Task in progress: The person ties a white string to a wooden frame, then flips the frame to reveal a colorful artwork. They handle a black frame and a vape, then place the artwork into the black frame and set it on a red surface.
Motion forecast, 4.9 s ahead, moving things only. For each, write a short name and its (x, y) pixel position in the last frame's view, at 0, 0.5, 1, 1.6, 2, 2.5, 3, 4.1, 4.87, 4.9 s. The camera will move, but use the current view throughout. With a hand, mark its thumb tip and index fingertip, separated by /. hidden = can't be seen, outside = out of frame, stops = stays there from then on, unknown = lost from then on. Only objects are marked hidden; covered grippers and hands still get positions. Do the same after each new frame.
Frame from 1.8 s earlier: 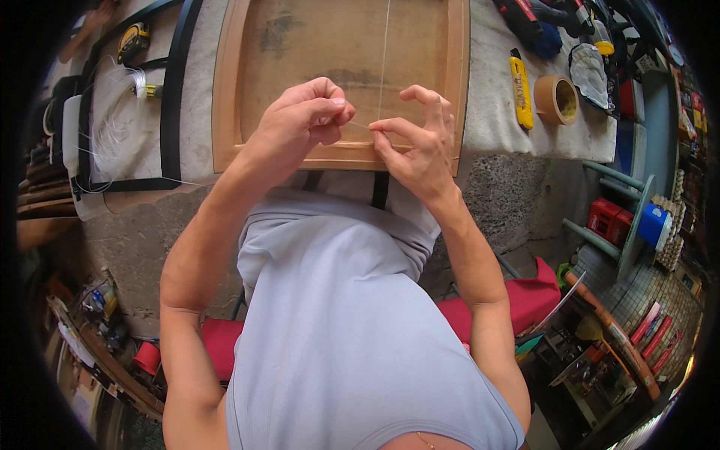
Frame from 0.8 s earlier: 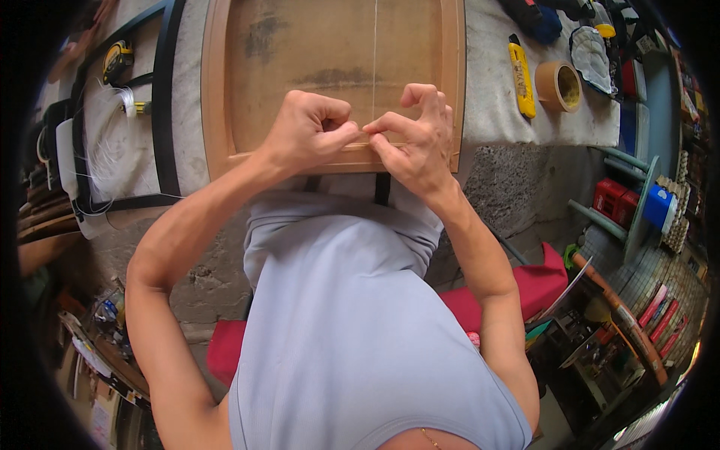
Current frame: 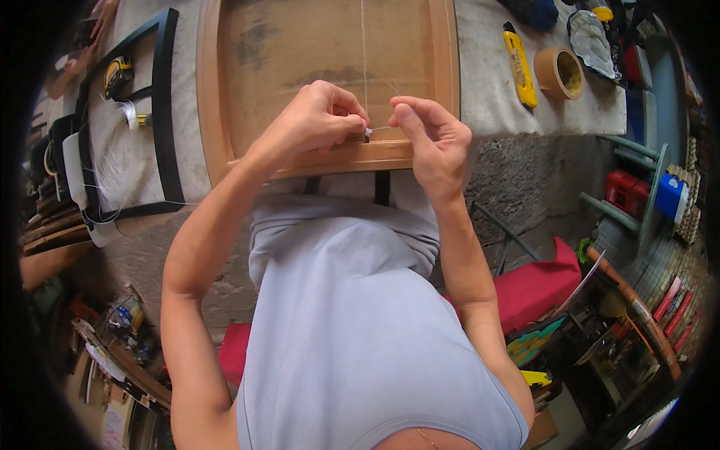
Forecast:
left hand: (362, 121)/(360, 127) (358, 115)/(356, 118) (354, 111)/(349, 116) (352, 111)/(351, 113) unknown
right hand: (396, 109)/(392, 103) (378, 131)/(383, 132) (367, 137)/(373, 139) (366, 134)/(374, 137) (365, 131)/(372, 134) (363, 129)/(372, 135) (365, 125)/(369, 125) (390, 102)/(386, 104) (373, 117)/(377, 119) (372, 118)/(376, 121)

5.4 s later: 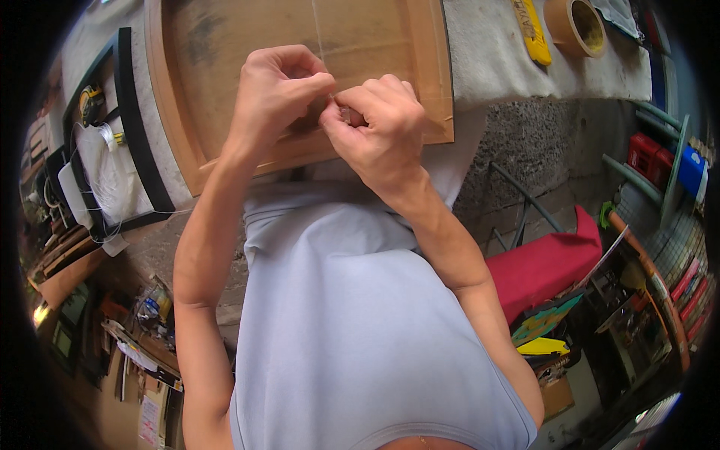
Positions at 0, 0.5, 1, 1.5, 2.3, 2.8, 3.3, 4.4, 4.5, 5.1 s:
left hand: (322, 79)/(321, 80) (322, 76)/(320, 79) (323, 84)/(323, 89) (320, 47)/(318, 57) (332, 74)/(332, 81) (324, 72)/(324, 77) (323, 69)/(317, 74) (325, 73)/(321, 77) (325, 72)/(320, 77) (332, 66)/(323, 73)
right hand: (335, 110)/(346, 117) (329, 110)/(344, 115) (328, 101)/(338, 106) (336, 83)/(338, 66) (358, 72)/(357, 67) (340, 88)/(347, 97) (333, 100)/(343, 109) (322, 102)/(336, 110) (322, 101)/(337, 110) (330, 96)/(340, 102)

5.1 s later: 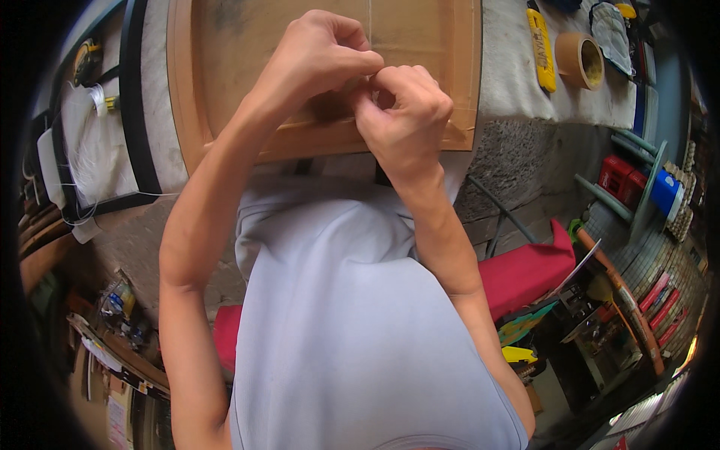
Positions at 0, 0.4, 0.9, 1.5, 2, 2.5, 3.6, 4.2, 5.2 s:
white string: (370, 40) (374, 35) (373, 13) (367, 1) (371, 4) (369, 10) (359, 18) (361, 21) (378, 12)
left hand: (366, 60)/(356, 66) (365, 60)/(365, 66) (358, 57)/(354, 65) (347, 11)/(360, 21) (368, 50)/(365, 59) (368, 49)/(361, 59) (353, 52)/(349, 57) (350, 56)/(355, 58) (359, 65)/(349, 49)
right hand: (361, 89)/(372, 97) (368, 75)/(378, 79) (367, 77)/(375, 73) (369, 51)/(369, 50) (390, 42)/(380, 45) (388, 42)/(378, 45) (351, 69)/(371, 78) (357, 63)/(366, 69) outside

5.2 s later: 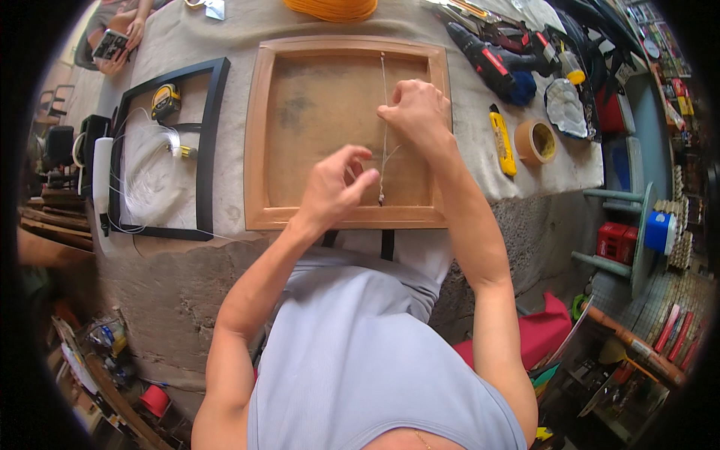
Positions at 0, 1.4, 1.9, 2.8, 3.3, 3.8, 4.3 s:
left hand: (373, 170)/(367, 158) (395, 147)/(381, 154) (389, 141)/(383, 147) (378, 156)/(379, 161) (380, 154)/(374, 160) (378, 151)/(371, 155) (377, 152)/(370, 156)
right hand: (384, 110)/(402, 95) (414, 119)/(429, 105) (385, 159)/(390, 155) (399, 150)/(394, 148) (392, 156)/(389, 155) (379, 168)/(384, 172) (377, 162)/(381, 166)

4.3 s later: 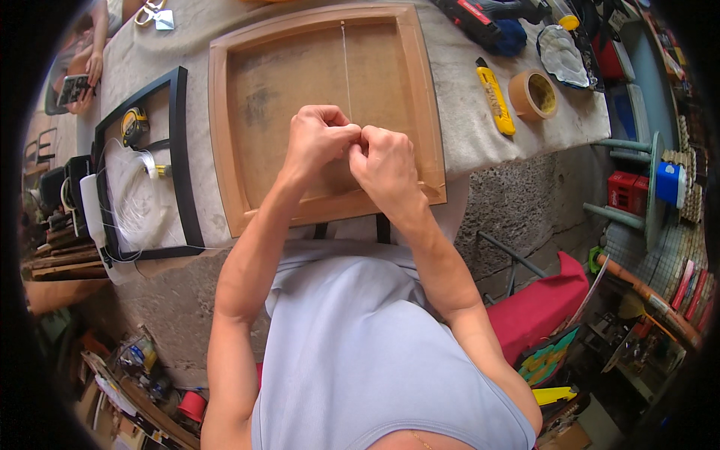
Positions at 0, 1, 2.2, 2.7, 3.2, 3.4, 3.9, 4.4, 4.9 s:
white string: (349, 103) (353, 103) (357, 103) (356, 101) (355, 92) (359, 99) (342, 57) hidden hidden
left hand: (355, 129)/(348, 134) (358, 126)/(348, 132) (349, 130)/(355, 133) (355, 136)/(355, 131) (349, 119)/(348, 115) (358, 116)/(355, 114) (355, 104)/(353, 99) unknown
right hand: (355, 141)/(361, 144) (365, 144)/(370, 148) (360, 136)/(369, 137) (368, 140)/(363, 140) (365, 133)/(371, 132) (368, 107)/(377, 105) (87, 207)/(99, 202) (80, 214)/(91, 193) (88, 203)/(98, 182)

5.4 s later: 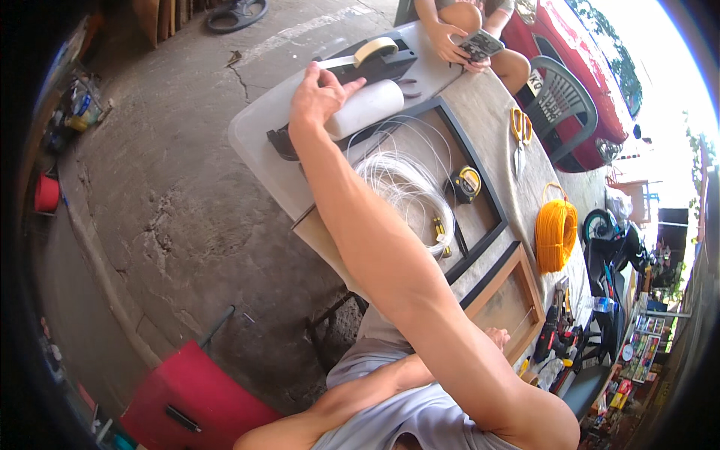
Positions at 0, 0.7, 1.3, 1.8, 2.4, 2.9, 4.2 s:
piece of masking tape: (333, 63) (456, 176) (532, 275) (494, 346) (500, 339) (503, 342) (482, 340)
right hand: (316, 64)/(309, 75) (309, 88)/(314, 90) (513, 284)/(527, 275) (479, 346)/(494, 344) (485, 341)/(500, 338) (488, 339)/(503, 338) (489, 346)/(479, 335)

